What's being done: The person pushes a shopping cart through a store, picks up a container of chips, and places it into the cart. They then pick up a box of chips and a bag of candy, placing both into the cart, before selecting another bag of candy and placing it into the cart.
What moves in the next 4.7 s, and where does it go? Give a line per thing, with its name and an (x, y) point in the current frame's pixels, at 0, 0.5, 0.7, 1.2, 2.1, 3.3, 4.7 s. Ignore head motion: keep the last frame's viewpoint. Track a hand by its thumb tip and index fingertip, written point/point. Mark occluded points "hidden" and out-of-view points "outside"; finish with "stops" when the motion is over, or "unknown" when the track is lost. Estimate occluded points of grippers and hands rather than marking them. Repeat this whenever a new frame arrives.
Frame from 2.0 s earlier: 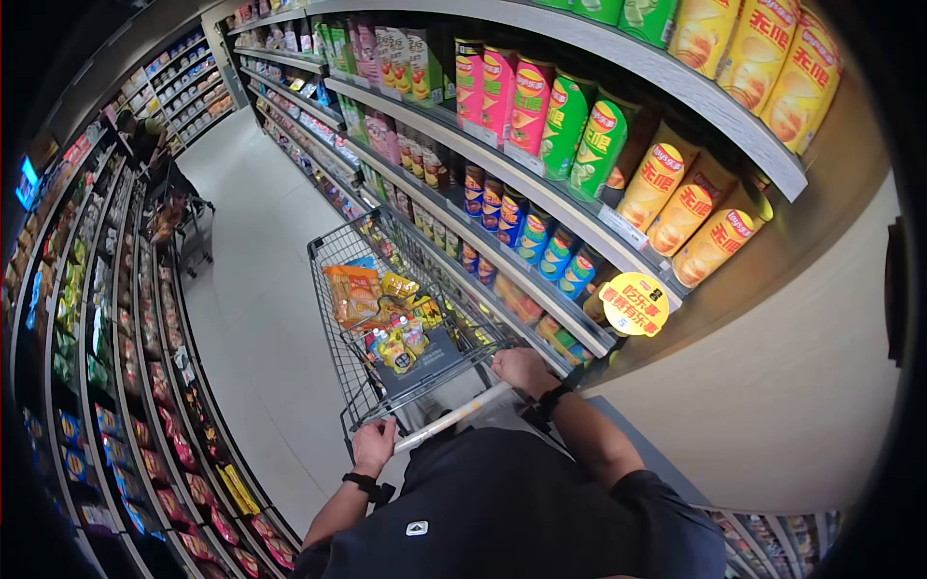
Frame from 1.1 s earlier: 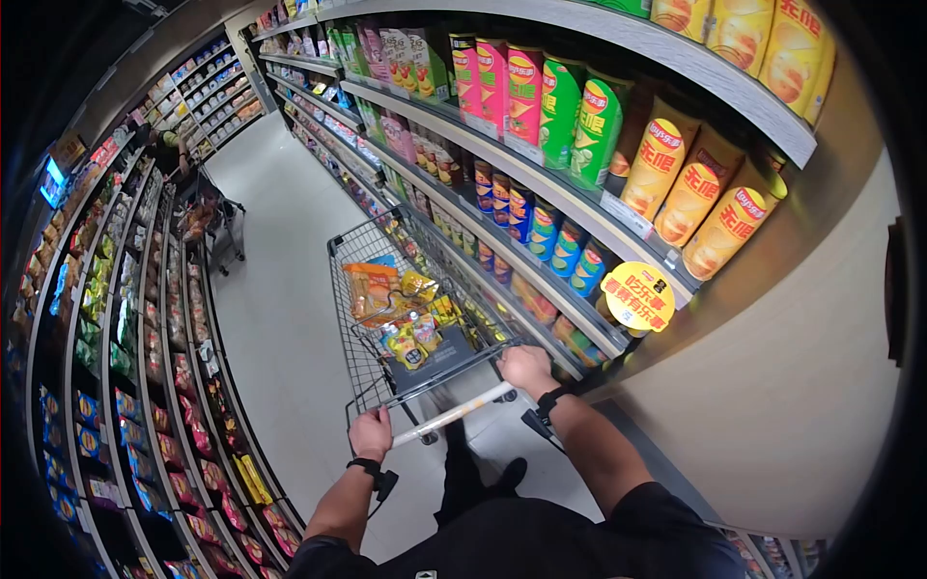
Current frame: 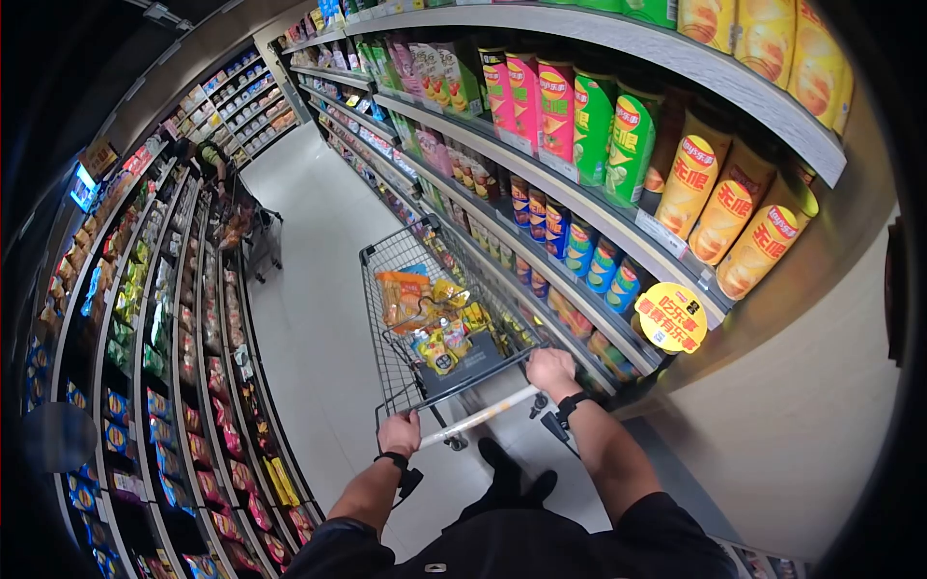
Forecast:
wire shopping cart: (439, 326) (425, 322) (419, 323) (422, 326) (427, 326) (409, 308) (361, 260)
left hand: (414, 412)/(409, 420) (402, 405)/(397, 416) (400, 402)/(395, 417) (403, 405)/(399, 418) (411, 412)/(407, 423) (406, 391)/(403, 402) (360, 331)/(362, 339)
right hand: (531, 362)/(535, 365) (516, 359)/(522, 361) (511, 357)/(521, 358) (513, 357)/(525, 360) (521, 353)/(530, 356) (507, 324)/(514, 325) (442, 265)/(452, 268)

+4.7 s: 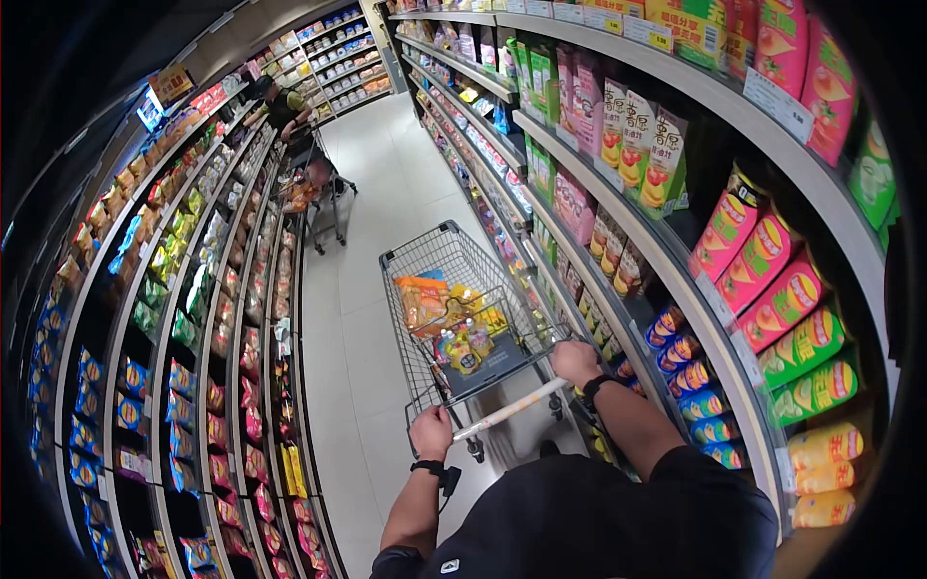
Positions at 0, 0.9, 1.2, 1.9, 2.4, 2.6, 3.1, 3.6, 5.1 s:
wire shopping cart: (461, 323) (432, 257) (426, 243) (436, 219) (446, 211) (445, 209) (438, 208) (447, 223) (441, 220)
left hand: (442, 408)/(440, 415) (405, 331)/(401, 339) (400, 312)/(397, 319) (404, 284)/(400, 291) (406, 277)/(402, 285) (408, 275)/(403, 283) (409, 273)/(407, 280) (417, 274)/(412, 283) (423, 274)/(420, 280)
right hand: (552, 356)/(561, 360) (509, 293)/(518, 301) (499, 279)/(509, 286) (497, 252)/(506, 259) (500, 244)/(508, 252) (501, 243)/(509, 251) (501, 239)/(502, 242) (563, 142)/(566, 138) (656, 200)/(661, 208)

